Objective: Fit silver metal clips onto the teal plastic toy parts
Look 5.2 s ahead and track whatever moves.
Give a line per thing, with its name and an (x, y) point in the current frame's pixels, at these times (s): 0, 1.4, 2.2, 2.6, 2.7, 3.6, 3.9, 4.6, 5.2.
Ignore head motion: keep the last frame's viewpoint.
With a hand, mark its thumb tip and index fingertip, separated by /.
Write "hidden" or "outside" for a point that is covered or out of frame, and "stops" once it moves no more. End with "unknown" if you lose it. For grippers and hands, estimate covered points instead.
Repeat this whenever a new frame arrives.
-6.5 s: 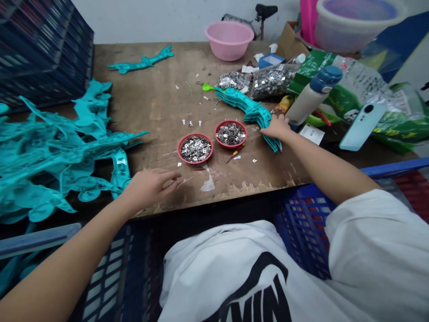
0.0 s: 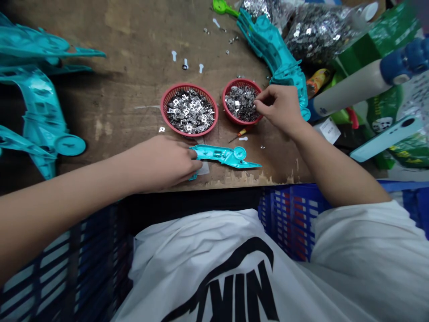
right hand: (254, 100)/(251, 103) (244, 108)/(248, 106) (250, 109)/(248, 106) (249, 105)/(246, 105) (249, 105)/(246, 104) (248, 110)/(246, 107) (253, 108)/(248, 106) (248, 102)/(244, 102) (241, 146)/(231, 146)

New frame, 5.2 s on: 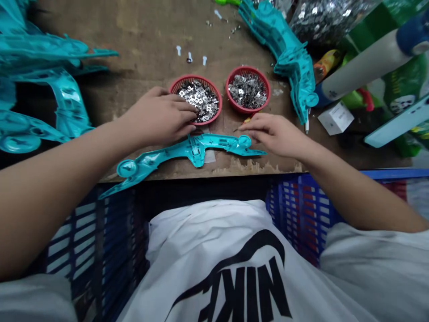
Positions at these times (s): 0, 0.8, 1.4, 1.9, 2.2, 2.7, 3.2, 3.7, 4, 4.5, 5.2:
teal plastic toy part: (194, 148) (194, 148) (204, 147) (204, 147) (205, 147) (205, 147) (202, 151) (203, 151) (221, 147) (221, 147) (224, 153)
left hand: (195, 122)/(200, 120) (191, 105)/(195, 106) (188, 109)/(189, 103) (193, 117)/(197, 116) (197, 118)/(200, 117) (196, 117)/(200, 113) (199, 117)/(201, 102) (199, 112)/(201, 102) (223, 153)/(241, 116) (217, 156)/(235, 141) (210, 170)/(216, 167)
right hand: (246, 131)/(236, 132) (230, 151)/(224, 154) (238, 138)/(230, 139) (238, 138)/(229, 139) (237, 137)/(229, 139) (236, 140)/(230, 141) (233, 147)/(231, 151) (233, 146)/(231, 149) (231, 121)/(223, 117) (228, 125)/(234, 129) (232, 149)/(227, 152)

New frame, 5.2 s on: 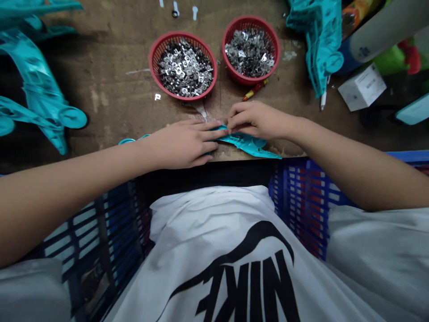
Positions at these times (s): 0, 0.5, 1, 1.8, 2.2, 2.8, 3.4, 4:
teal plastic toy part: (221, 135) (223, 130) (209, 128) (219, 130) (216, 129) (220, 131) stops
small red and yellow screwdriver: (249, 94) (249, 94) (242, 121) (235, 129) (244, 108) (236, 109) stops
left hand: (207, 155)/(214, 152) (208, 147)/(223, 132) (208, 129)/(220, 112) (206, 140)/(223, 124) (203, 137)/(219, 124) (205, 140)/(223, 129) stops
right hand: (230, 131)/(226, 136) (262, 93)/(253, 90) (244, 122)/(242, 121) (242, 129)/(240, 136) (246, 114)/(244, 114) (232, 132)/(229, 132) unknown

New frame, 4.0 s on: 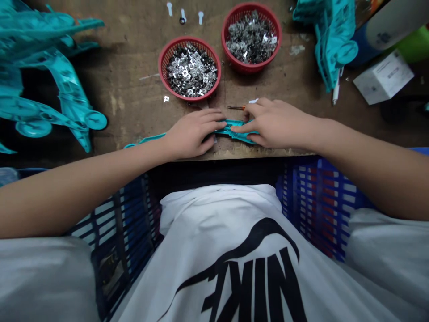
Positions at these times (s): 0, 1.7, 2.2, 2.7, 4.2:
teal plastic toy part: (224, 130) outside outside outside (262, 18)
red basket of shiny silver clips: (190, 69) (190, 69) (190, 69) (195, 72) (195, 86)
right hand: (243, 135)/(230, 131) (289, 7)/outside (236, 21)/outside (277, 40)/(287, 20) (280, 47)/(270, 52)

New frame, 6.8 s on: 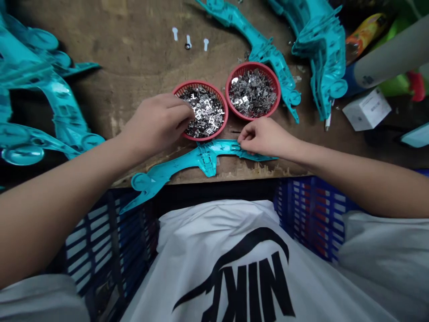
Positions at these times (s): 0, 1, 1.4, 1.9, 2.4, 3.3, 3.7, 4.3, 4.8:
right hand: (247, 147)/(239, 149) (234, 150)/(239, 148) (236, 151)/(241, 151) (237, 151)/(238, 151) (233, 141)/(225, 138) (220, 138)/(214, 137) (220, 138)/(215, 137) (227, 145)/(220, 144) (228, 149)/(221, 154)

